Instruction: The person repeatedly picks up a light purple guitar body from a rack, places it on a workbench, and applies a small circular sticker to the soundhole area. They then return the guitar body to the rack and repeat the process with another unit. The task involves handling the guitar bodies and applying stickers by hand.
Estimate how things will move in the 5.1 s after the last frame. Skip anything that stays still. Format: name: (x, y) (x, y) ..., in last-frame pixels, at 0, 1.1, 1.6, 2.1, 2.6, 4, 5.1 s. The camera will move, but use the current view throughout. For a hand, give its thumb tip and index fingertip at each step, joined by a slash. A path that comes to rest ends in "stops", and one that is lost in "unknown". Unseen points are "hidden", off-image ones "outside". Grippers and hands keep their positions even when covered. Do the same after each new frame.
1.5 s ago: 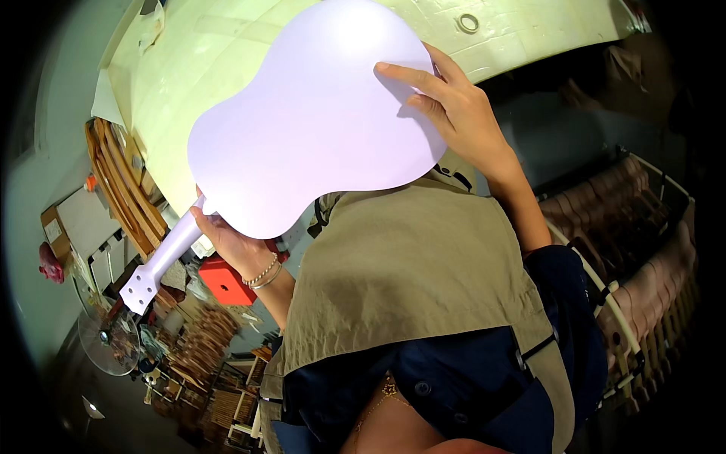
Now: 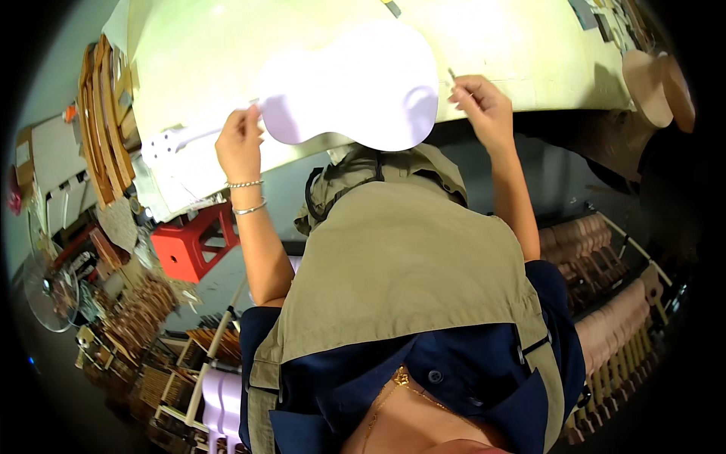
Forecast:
light purple ukulele body: (335, 91) (348, 91) (348, 91) (348, 91) (335, 92) (338, 91) (384, 75)
small roll of tape: (454, 78) (495, 84) (483, 61) stops
left hand: (253, 108)/(258, 113) (421, 137)/(415, 135) (382, 86)/(411, 86) (316, 89)/(296, 78) (201, 109)/(194, 130) (177, 124)/(171, 104) (178, 120)/(207, 67)
right hand: (455, 91)/(452, 88) (492, 67)/(486, 63) (466, 65)/(476, 38) (423, 104)/(410, 79) (455, 89)/(428, 76) (498, 90)/(449, 70) (496, 82)/(452, 67)

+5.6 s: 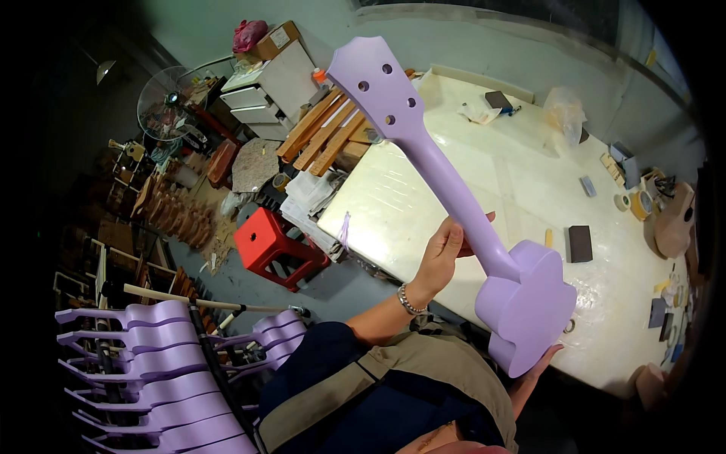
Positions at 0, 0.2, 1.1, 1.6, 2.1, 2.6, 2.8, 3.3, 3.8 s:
light purple ukulele body: (520, 293) (512, 283) (440, 216) (437, 203) (428, 198) (496, 331) (471, 430) outside hidden
left hand: (458, 226)/(478, 214) (469, 222)/(467, 188) (476, 157)/(462, 137) (462, 133)/(446, 117) (443, 123)/(431, 111) (497, 361)/(523, 350) outside outside outside
right hand: (563, 344)/(547, 316) (552, 334)/(534, 321) (537, 315)/(500, 306) (538, 315)/(503, 306) (525, 316)/(496, 304) (468, 321)/(506, 331) (463, 420)/(494, 443) unknown

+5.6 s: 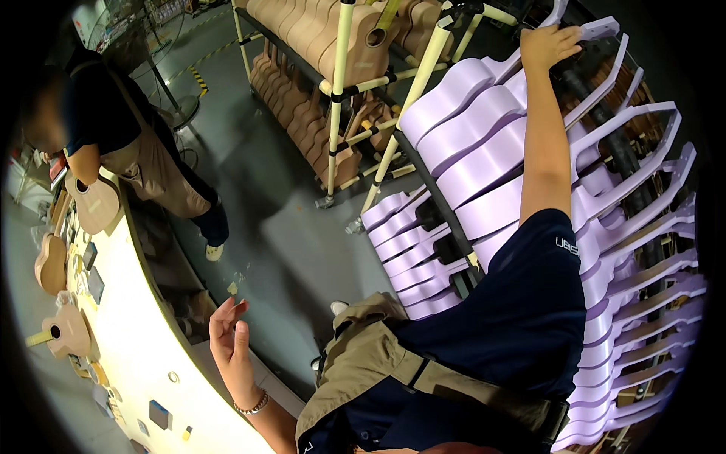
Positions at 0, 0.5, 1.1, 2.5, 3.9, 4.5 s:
light purple ukulele body: (456, 93) (447, 86) (230, 294) (261, 406) (253, 406) (239, 400)
left hand: (242, 322)/(232, 302) (243, 335)/(235, 315) (211, 352)/(185, 330) outside outside outside
right hand: (531, 27)/(558, 25) (500, 11)/outside (154, 359)/(116, 320) (184, 365)/(204, 387) (179, 366)/(199, 382) (214, 392)/(198, 390)

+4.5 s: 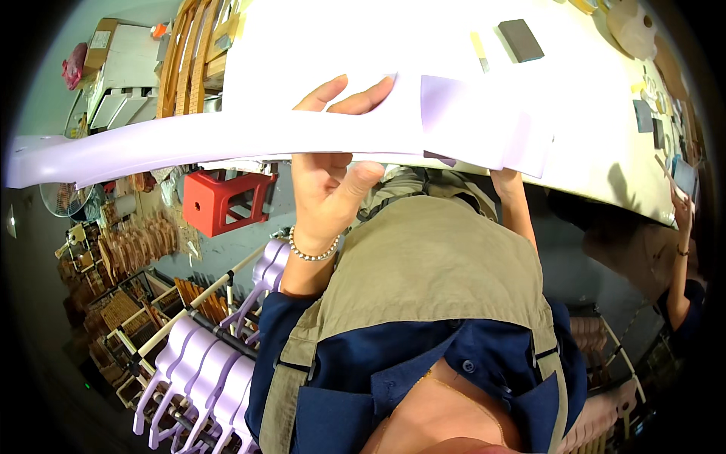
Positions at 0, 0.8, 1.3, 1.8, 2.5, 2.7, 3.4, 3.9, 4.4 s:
light purple ukulele body: (437, 123) (363, 145) (333, 180) (319, 190) (344, 161) (354, 151) (394, 120) (457, 94) (389, 105)
left hand: (381, 164)/(332, 75) (264, 167)/(274, 153) (281, 175)/(291, 163) (292, 183)/(301, 173) (232, 166)/(231, 154) (234, 156)/(221, 148) (340, 114)/(326, 67) (448, 68)/(424, 44) (251, 84)/(266, 70)
right hand: (480, 151)/(493, 121) (435, 181)/(465, 100) (406, 182)/(390, 143) (393, 200)/(370, 156) (422, 161)/(443, 95) (426, 164)/(451, 96) (442, 149)/(471, 82) (462, 139)/(497, 74) (510, 137)/(480, 114)

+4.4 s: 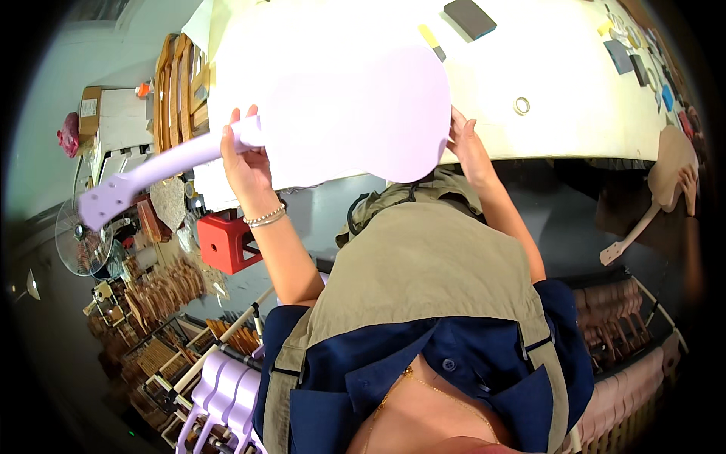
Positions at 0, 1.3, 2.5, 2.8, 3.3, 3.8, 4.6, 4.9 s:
light purple ukulele body: (340, 119) (362, 131) (363, 123) stops
small roll of tape: (522, 106) (522, 106) (497, 107) (443, 125) (426, 152) (437, 152) (497, 150) (499, 149)
left hand: (223, 129)/(236, 113) (267, 146)/(281, 139) (284, 136)/(298, 150) (320, 129)/(323, 128) (405, 159)/(401, 150) (409, 161)/(407, 158) (393, 100)/(388, 98) (394, 91)/(386, 88)
right hand: (476, 116)/(446, 102) (466, 128)/(457, 117) (495, 113)/(495, 112) (447, 140)/(447, 135) (430, 159)/(434, 147) (438, 152)/(436, 147) (504, 136)/(499, 133) (502, 135)/(498, 133)

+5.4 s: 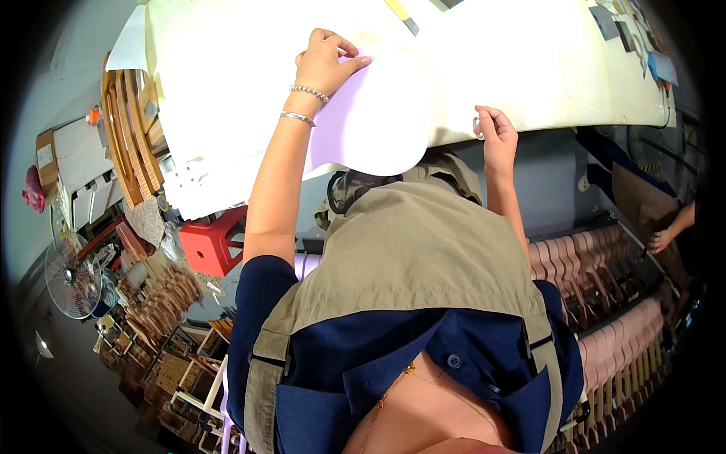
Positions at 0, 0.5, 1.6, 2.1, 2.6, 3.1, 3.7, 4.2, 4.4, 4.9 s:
light purple ukulele body: (340, 116) (340, 116) (340, 116) (334, 116) (343, 115) (339, 102) (345, 134) (348, 133) (338, 138) (311, 159)
small roll of tape: (479, 127) (451, 133) (495, 80) stops
left hand: (367, 59)/(352, 54) (421, 114)/(417, 105) (381, 102)/(363, 90) (228, 133)/(212, 171) (207, 154)/(206, 145) (200, 166)/(205, 149) (188, 192)/(189, 164) (187, 203)/(175, 173) (206, 188)/(177, 168) (212, 180)/(185, 174)
right hand: (482, 110)/(475, 107) (446, 132)/(458, 81) (490, 75)/(493, 65) (472, 80)/(468, 69) (481, 97)/(433, 87) unknown

